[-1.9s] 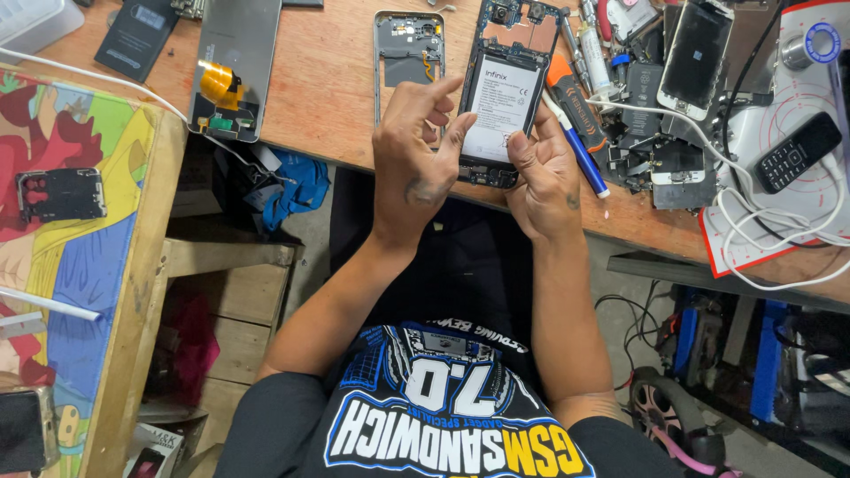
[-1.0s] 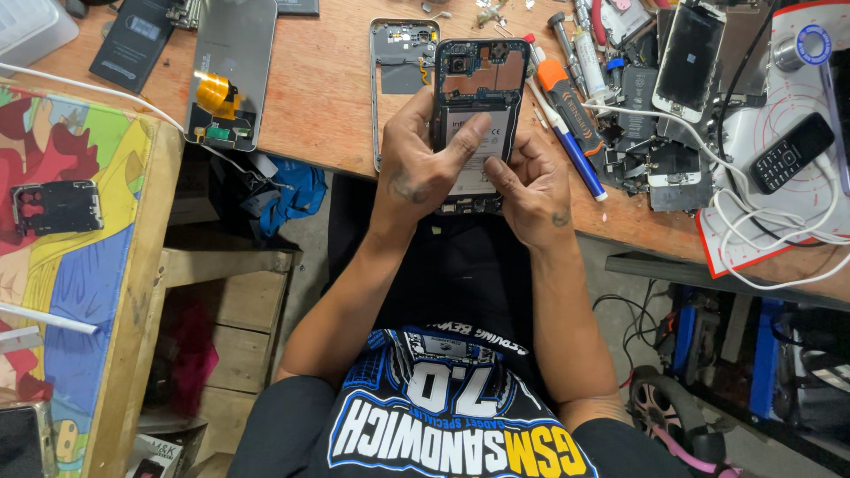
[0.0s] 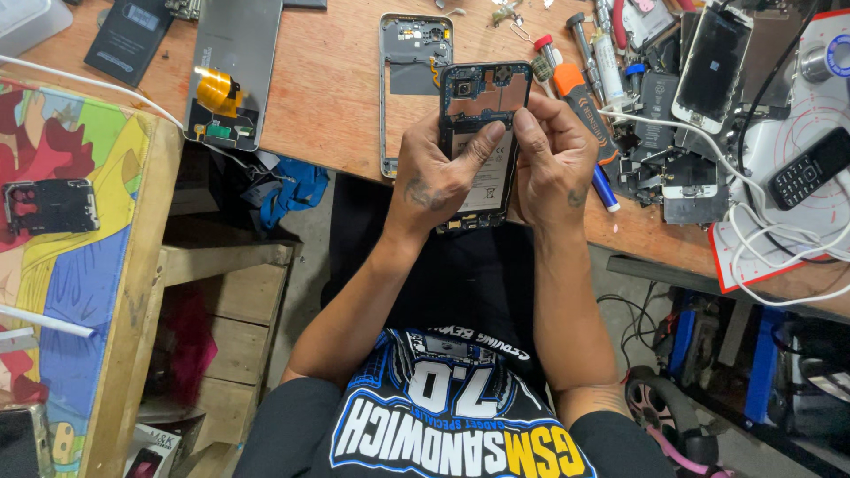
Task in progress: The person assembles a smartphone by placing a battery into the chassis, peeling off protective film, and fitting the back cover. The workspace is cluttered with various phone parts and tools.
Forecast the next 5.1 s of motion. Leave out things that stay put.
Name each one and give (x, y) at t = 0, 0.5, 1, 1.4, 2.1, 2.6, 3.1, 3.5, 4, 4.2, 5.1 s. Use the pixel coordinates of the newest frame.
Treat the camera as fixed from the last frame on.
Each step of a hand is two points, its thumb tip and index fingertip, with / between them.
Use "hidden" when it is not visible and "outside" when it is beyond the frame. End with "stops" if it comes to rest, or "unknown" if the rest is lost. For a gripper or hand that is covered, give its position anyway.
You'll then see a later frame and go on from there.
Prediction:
Infinix phone chassis with battery: (481, 146) (480, 148) (480, 150) (476, 150) (483, 154) (465, 137) (485, 123) (482, 113) stops
grey display panel with orange flex cable: (235, 60) (235, 60) (235, 60) (235, 60) (235, 60) (235, 60) (235, 60) (235, 60) (235, 60) (235, 60) (278, 54)
left hand: (499, 129)/(501, 115) (497, 129)/(498, 114) (492, 124)/(492, 111) (489, 124)/(492, 107) (492, 125)/(495, 113) (477, 108)/(476, 90) (464, 132)/(471, 128) (455, 124)/(466, 119) (458, 151)/(461, 132) (396, 135)/(391, 111) (262, 64)/(268, 46)
right hand: (523, 117)/(519, 94) (518, 114)/(516, 95) (513, 104)/(510, 88) (513, 120)/(514, 97) (517, 125)/(517, 103) (490, 135)/(491, 102) (511, 127)/(512, 95) (507, 135)/(510, 95) (501, 143)/(504, 99) (504, 139)/(508, 98) (502, 133)/(503, 90)

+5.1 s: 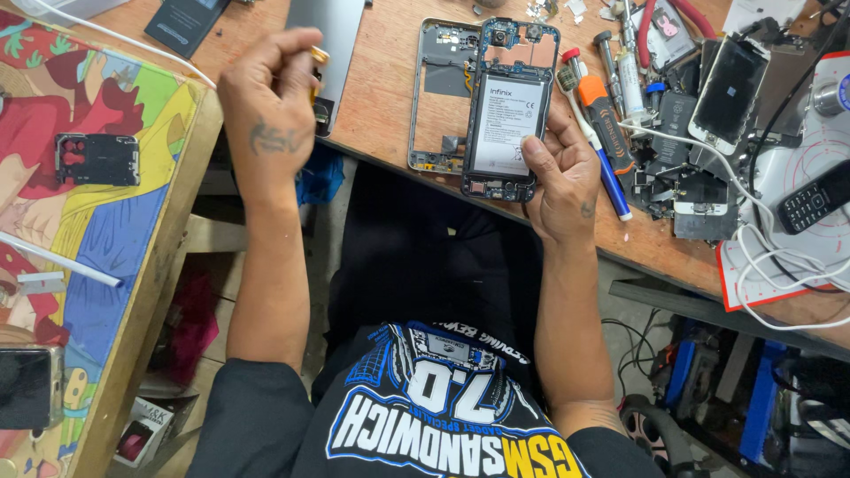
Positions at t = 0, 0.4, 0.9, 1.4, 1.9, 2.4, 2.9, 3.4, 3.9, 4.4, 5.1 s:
Infinix phone chassis with battery: (511, 112) (512, 109) (507, 107) (513, 120) (513, 124) (527, 118) (531, 102) (544, 92) (545, 92) (548, 92) (559, 89)
grey display panel with orange flex cable: (327, 42) (315, 57) stops
left hand: (310, 52)/(317, 36) (256, 45)/(267, 11) (478, 125)/(462, 75) (491, 129)/(485, 88) (484, 125)/(490, 112) (488, 148)/(498, 133) (493, 139)/(504, 120) (496, 136)/(504, 121) (500, 137)/(507, 119) (500, 137)/(507, 119) (467, 130)/(464, 98)
right hand: (527, 138)/(531, 98) (530, 137)/(535, 98) (519, 143)/(530, 101) (528, 153)/(532, 113) (529, 158)/(536, 111) (536, 141)/(546, 91) (522, 142)/(539, 88) (528, 131)/(555, 77) (536, 130)/(560, 78) (536, 136)/(564, 87) (545, 132)/(570, 92)

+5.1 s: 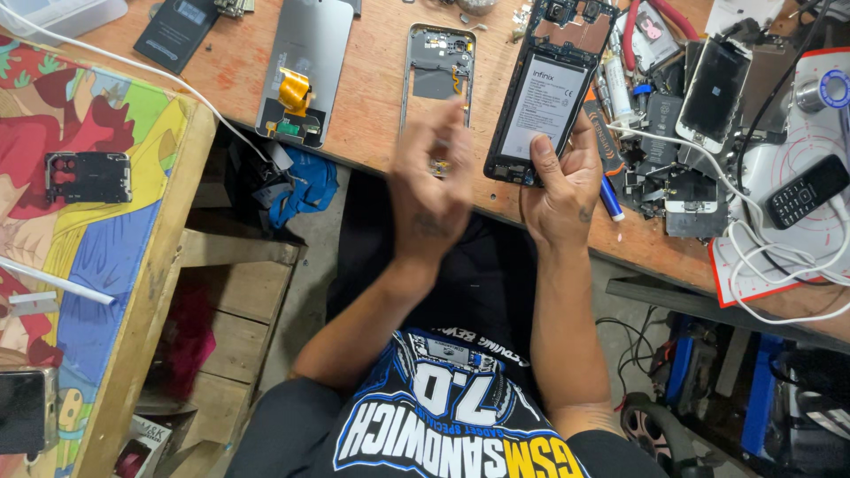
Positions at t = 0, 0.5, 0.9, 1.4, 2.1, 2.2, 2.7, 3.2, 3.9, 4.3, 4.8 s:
Infinix phone chassis with battery: (550, 92) (545, 97) (548, 95) (525, 115) (500, 128) (497, 133) (492, 148) (500, 160) (496, 156) stops
silver phone back cover frame: (437, 96) (439, 103) (451, 99) (439, 119) (425, 145) (423, 145) (449, 149) (466, 161) stops
left hand: (460, 135)/(456, 104) (415, 80)/(399, 81) (423, 71)/(421, 73) (427, 91)/(424, 90) (402, 88)/(445, 87) (408, 91)/(443, 79) (460, 92)/(459, 77) (483, 113)/(469, 85) (475, 119)/(462, 93) stops
right hand: (538, 134)/(561, 94) (534, 146)/(556, 116) (533, 137)/(552, 107) (514, 156)/(524, 122) (493, 172)/(507, 130) (491, 177)/(504, 131) (487, 171)/(502, 139) (477, 159)/(540, 92) (459, 139)/(554, 70) (479, 139)/(552, 69) (476, 139)/(545, 72)

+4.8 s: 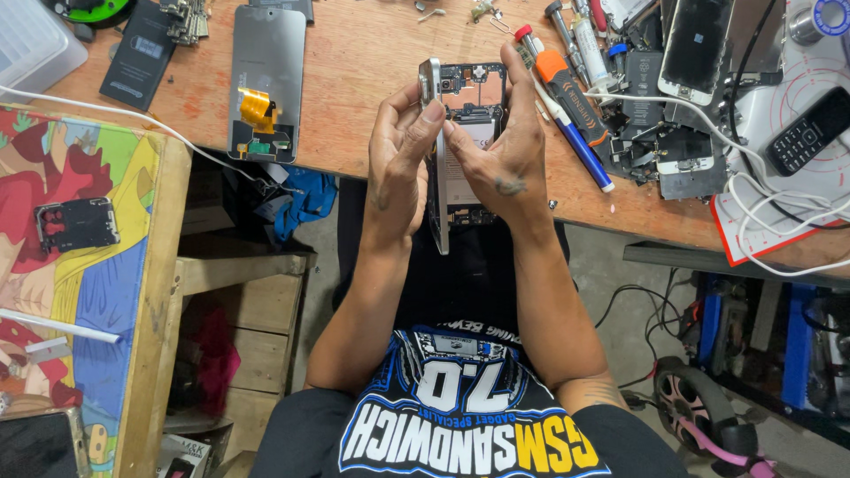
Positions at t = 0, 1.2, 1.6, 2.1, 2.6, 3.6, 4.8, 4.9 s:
Infinix phone chassis with battery: (469, 143) (480, 150) (483, 153) (477, 152) (467, 157) stops
silver phone back cover frame: (436, 155) (447, 164) (452, 166) (444, 163) (439, 158) (466, 149) stops
left hand: (436, 115)/(428, 83) (462, 135)/(448, 85) (468, 141)/(451, 87) (456, 131)/(443, 84) (456, 120)/(433, 79) (432, 115)/(448, 115) (419, 106)/(442, 113) (415, 103)/(432, 99)
right hand: (449, 128)/(508, 47) (462, 126)/(474, 87) (471, 131)/(474, 97) (458, 127)/(468, 84) (463, 134)/(480, 92) (479, 123)/(499, 64) (495, 103)/(496, 70) (495, 104)/(496, 70)

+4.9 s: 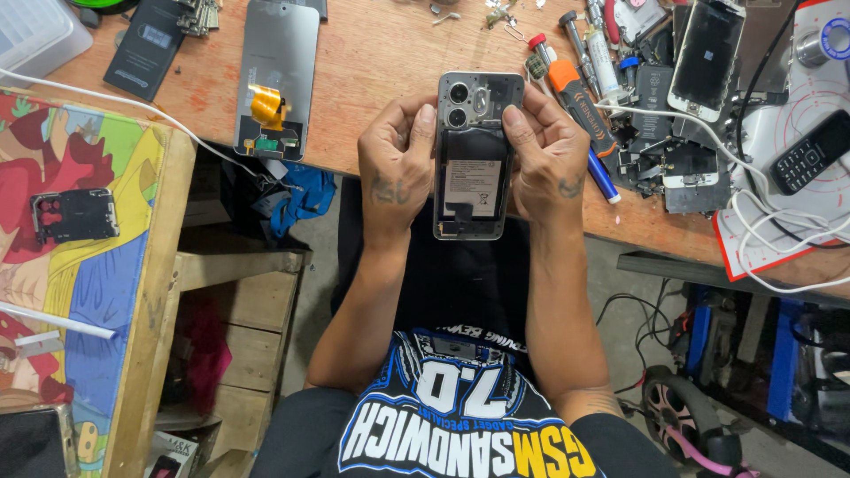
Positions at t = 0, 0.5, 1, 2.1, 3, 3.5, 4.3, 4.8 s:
left hand: (429, 105)/(446, 102) (439, 93)/(445, 106) (450, 96)/(456, 100) (444, 111)/(433, 118) (441, 100)/(436, 120) (445, 100)/(448, 113) (442, 100)/(448, 112) (446, 113)/(427, 125)
right hand: (508, 110)/(509, 77) (506, 113)/(515, 79) (515, 116)/(531, 77) (509, 117)/(520, 81) (503, 125)/(522, 80) (506, 123)/(524, 79) (506, 123)/(524, 78) (496, 132)/(517, 86)

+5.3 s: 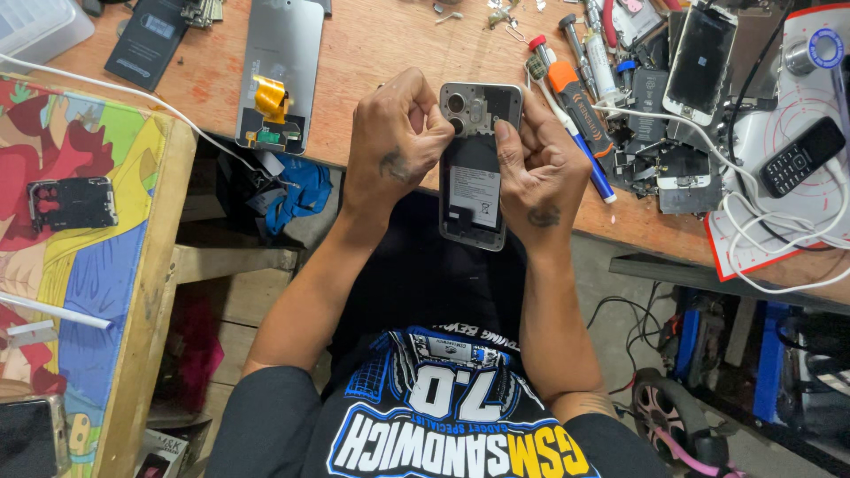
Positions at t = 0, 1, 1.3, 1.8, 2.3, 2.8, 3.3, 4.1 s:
Infinix phone chassis with battery: (477, 167) (477, 166) (477, 168) (471, 143) (489, 140) (484, 142) (482, 144) (489, 145)
silver phone back cover frame: (477, 166) (477, 165) (477, 167) (470, 142) (485, 146) (479, 147) (477, 149) (488, 149)
left hand: (442, 115)/(427, 122) (452, 86)/(462, 119) (448, 89)/(457, 121) (404, 86)/(432, 114) (434, 119)/(443, 95) (420, 154)/(444, 125) (421, 156)/(446, 130) (469, 147)/(459, 132)
right hand: (499, 124)/(519, 84) (515, 112)/(507, 89) (513, 111)/(501, 94) (500, 138)/(496, 122) (515, 147)/(508, 122) (455, 149)/(464, 126) (455, 145)/(463, 133) (497, 153)/(504, 139)

